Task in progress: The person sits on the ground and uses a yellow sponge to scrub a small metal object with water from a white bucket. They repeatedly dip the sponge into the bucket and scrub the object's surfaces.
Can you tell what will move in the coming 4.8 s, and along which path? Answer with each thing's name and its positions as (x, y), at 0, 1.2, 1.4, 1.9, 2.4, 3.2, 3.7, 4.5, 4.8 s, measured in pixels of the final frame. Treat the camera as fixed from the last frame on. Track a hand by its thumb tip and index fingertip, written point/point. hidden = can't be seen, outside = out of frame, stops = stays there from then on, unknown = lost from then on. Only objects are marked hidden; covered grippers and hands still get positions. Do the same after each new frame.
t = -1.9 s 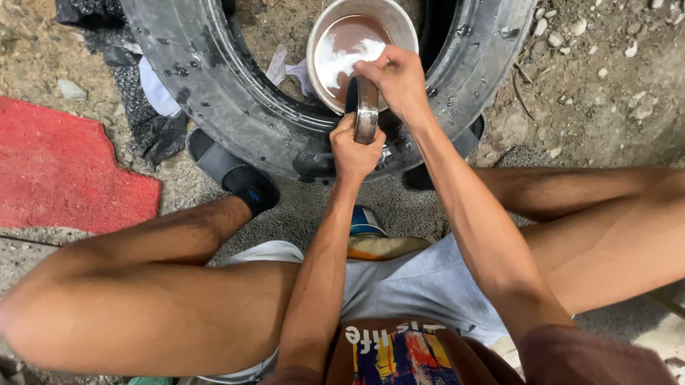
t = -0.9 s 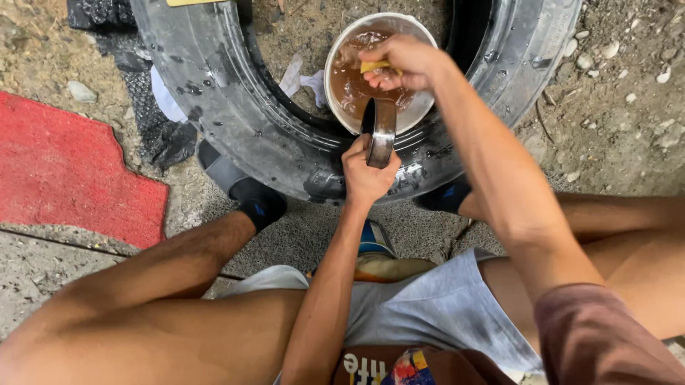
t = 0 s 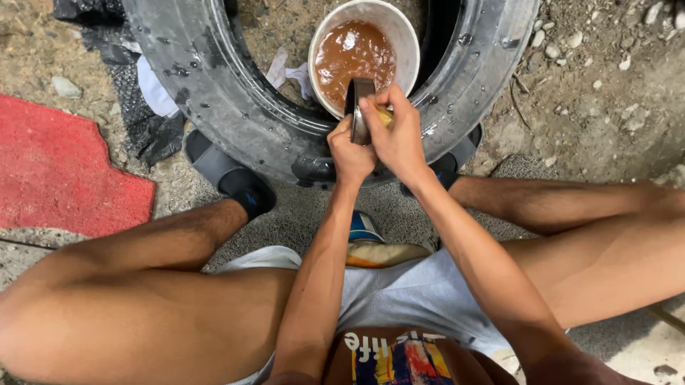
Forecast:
round metal drum part: (360, 109) (366, 114) (366, 121) (363, 125) (361, 121) (359, 108) (364, 115) (363, 126) (364, 109)
small yellow scrubbing pad: (383, 115) (385, 65) (365, 58) (357, 89) (367, 86) (386, 109) (372, 60) (370, 86) (389, 44)
left hand: (379, 128)/(372, 125) (379, 131)/(371, 134) (379, 137)/(370, 141) (377, 142)/(369, 143) (374, 129)/(367, 130) (377, 125)/(368, 121) (375, 132)/(365, 131) (375, 131)/(366, 133) (376, 125)/(369, 126)
right hand: (364, 98)/(378, 106) (358, 55)/(372, 62) (351, 54)/(360, 57) (345, 74)/(340, 79) (353, 79)/(351, 81) (359, 90)/(377, 100) (346, 58)/(359, 57) (341, 63)/(344, 86) (378, 34)/(370, 30)

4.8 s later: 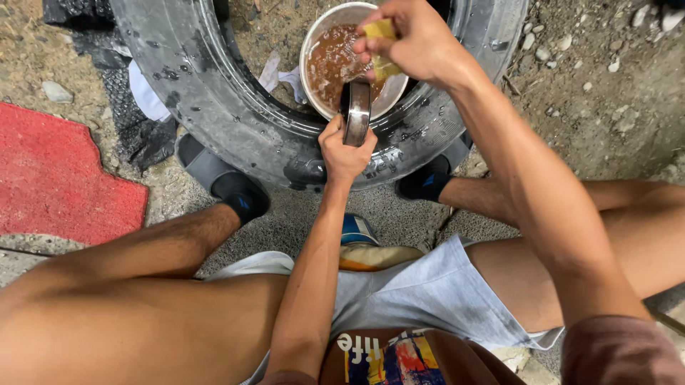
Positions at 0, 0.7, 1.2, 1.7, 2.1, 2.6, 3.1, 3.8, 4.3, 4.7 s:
round metal drum part: (356, 111) (356, 109) (356, 109) (352, 112) (356, 115) (355, 113) (354, 105) (341, 71) (339, 81) (341, 85)
small yellow scrubbing pad: (380, 47) (393, 71) (393, 117) (355, 77) (366, 83) (368, 98) (369, 113) (368, 72) (355, 81) (356, 70)
left hand: (369, 127)/(362, 129) (369, 125)/(360, 126) (372, 126)/(365, 122) (368, 128)/(362, 126) (370, 130)/(363, 129) (372, 131)/(365, 129) (374, 123)/(363, 119) (359, 53)/(353, 51) (334, 29)/(333, 42) (337, 31)/(354, 39)
right hand: (369, 37)/(361, 33) (385, 59)/(376, 77) (388, 106)/(382, 100) (341, 59)/(360, 71) (349, 57)/(373, 69) (355, 72)/(372, 81) (356, 94)/(376, 99) (363, 67)/(363, 35) (350, 71)/(357, 70) (352, 58)/(351, 57)

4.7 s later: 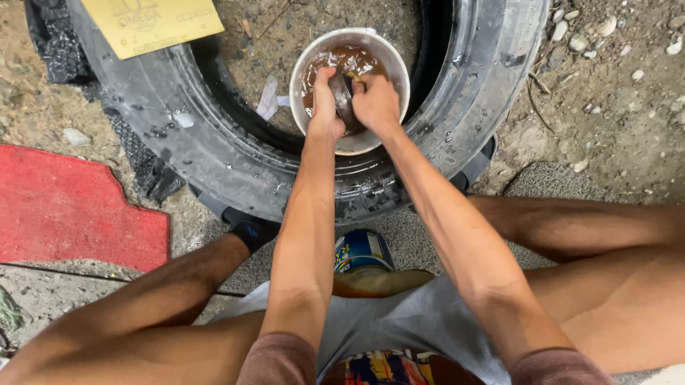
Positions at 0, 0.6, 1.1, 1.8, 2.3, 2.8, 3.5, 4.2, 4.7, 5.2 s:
round metal drum part: (344, 101) (327, 102) (321, 123) (346, 149) (347, 160) (350, 165) stops
small yellow scrubbing pad: (359, 82) (371, 66) (358, 84) (365, 186) (362, 179) (370, 170) (364, 158) (370, 178) (368, 158) (363, 173)
left hand: (333, 47)/(354, 50) (277, 75)/(329, 58) (271, 110)/(316, 91) (318, 117)/(343, 110) (333, 122)/(355, 134) (324, 124)/(354, 136) (317, 127)/(351, 137) (312, 128)/(347, 139) (318, 126)/(350, 137) (314, 123)/(347, 137)
right hand: (353, 71)/(353, 68) (357, 50)/(362, 56) (346, 97)/(371, 95) (348, 186)/(363, 174) (346, 179)/(369, 177) (348, 159)/(371, 171) (343, 151)/(368, 165) (345, 160)/(369, 175) (347, 156)/(364, 168) (339, 159)/(366, 167)

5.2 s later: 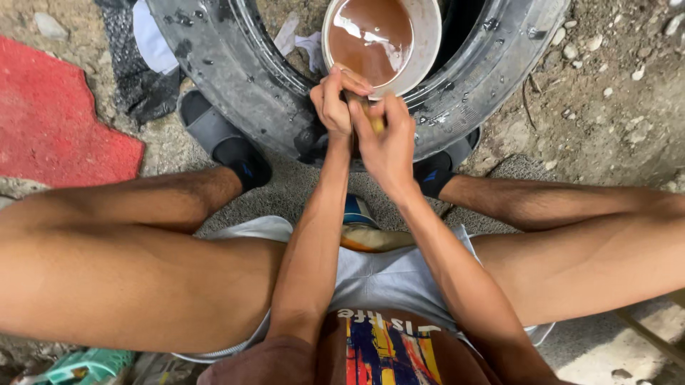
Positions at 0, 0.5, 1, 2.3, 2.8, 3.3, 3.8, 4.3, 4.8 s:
small yellow scrubbing pad: (376, 123) (381, 137) (379, 104) (390, 115) (381, 126) (378, 94) (374, 108) (375, 127) (382, 90)
left hand: (334, 65)/(362, 89) (331, 64)/(361, 89) (333, 65)/(364, 89) (332, 59)/(356, 60) (329, 57)/(356, 60) (328, 54)/(353, 62) (326, 48)/(350, 54) (324, 49)/(349, 58) (326, 43)/(348, 54)
right hand: (355, 104)/(379, 118) (357, 111)/(379, 125) (360, 101)/(384, 119) (370, 93)/(389, 110) (361, 107)/(387, 120) (357, 93)/(384, 107) (352, 94)/(378, 106) (353, 104)/(379, 118) (362, 90)/(387, 107)

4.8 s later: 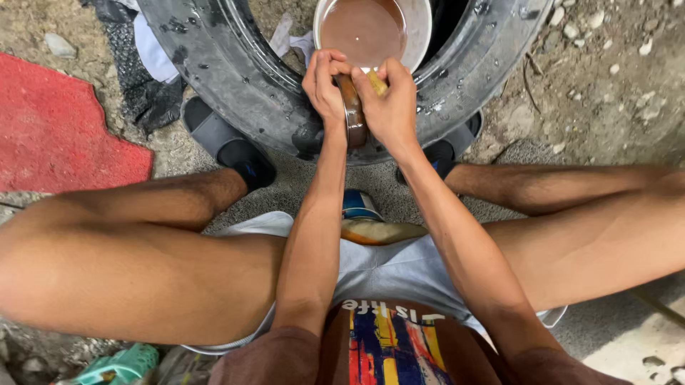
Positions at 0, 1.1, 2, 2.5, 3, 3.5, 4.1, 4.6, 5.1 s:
round metal drum part: (352, 111) (356, 110) (359, 98) (359, 111) (359, 103) stops
small yellow scrubbing pad: (377, 83) (378, 84) (373, 124) (366, 98) (403, 91) (407, 93) (397, 80) (405, 94) (368, 120)
left hand: (319, 41)/(342, 50) (320, 46)/(343, 54) (315, 30)/(362, 55) (331, 36)/(361, 55) (330, 36)/(361, 55) (330, 35)/(361, 54) (328, 33)/(360, 51) (332, 28)/(362, 48) (334, 36)/(363, 55)
right hand: (358, 84)/(384, 100) (360, 83)/(384, 100) (361, 116)/(376, 117) (357, 78)/(367, 83) (409, 72)/(400, 77) (413, 61)/(403, 80) (399, 81)/(402, 80) (398, 94)/(405, 90) (358, 110)/(368, 105)

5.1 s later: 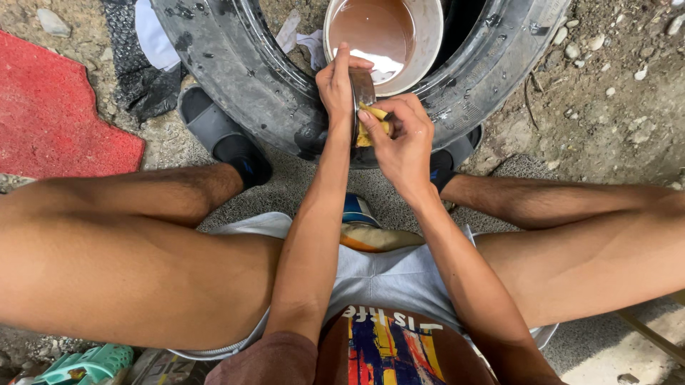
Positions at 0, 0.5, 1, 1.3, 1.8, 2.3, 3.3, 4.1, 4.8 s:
round metal drum part: (363, 103) (364, 118) (366, 114) (364, 113) (363, 120) (365, 120) (362, 108) stops
small yellow scrubbing pad: (371, 124) (371, 109) (399, 90) (395, 114) (367, 105) (367, 115) (365, 122) (363, 107) (357, 93)
left hand: (342, 37)/(369, 58) (345, 48)/(370, 70) (347, 51)/(372, 71) (341, 52)/(369, 71) (340, 51)/(366, 73) (339, 59)/(369, 64) (339, 51)/(369, 52) (333, 33)/(372, 50) (337, 32)/(366, 54)
right hand: (363, 113)/(372, 109) (361, 96)/(372, 99) (395, 83)/(394, 77) (390, 99)/(393, 103) (360, 80)/(375, 89) (362, 93)/(380, 103) (360, 95)/(384, 106) (358, 75)/(376, 85) (349, 55)/(374, 63)

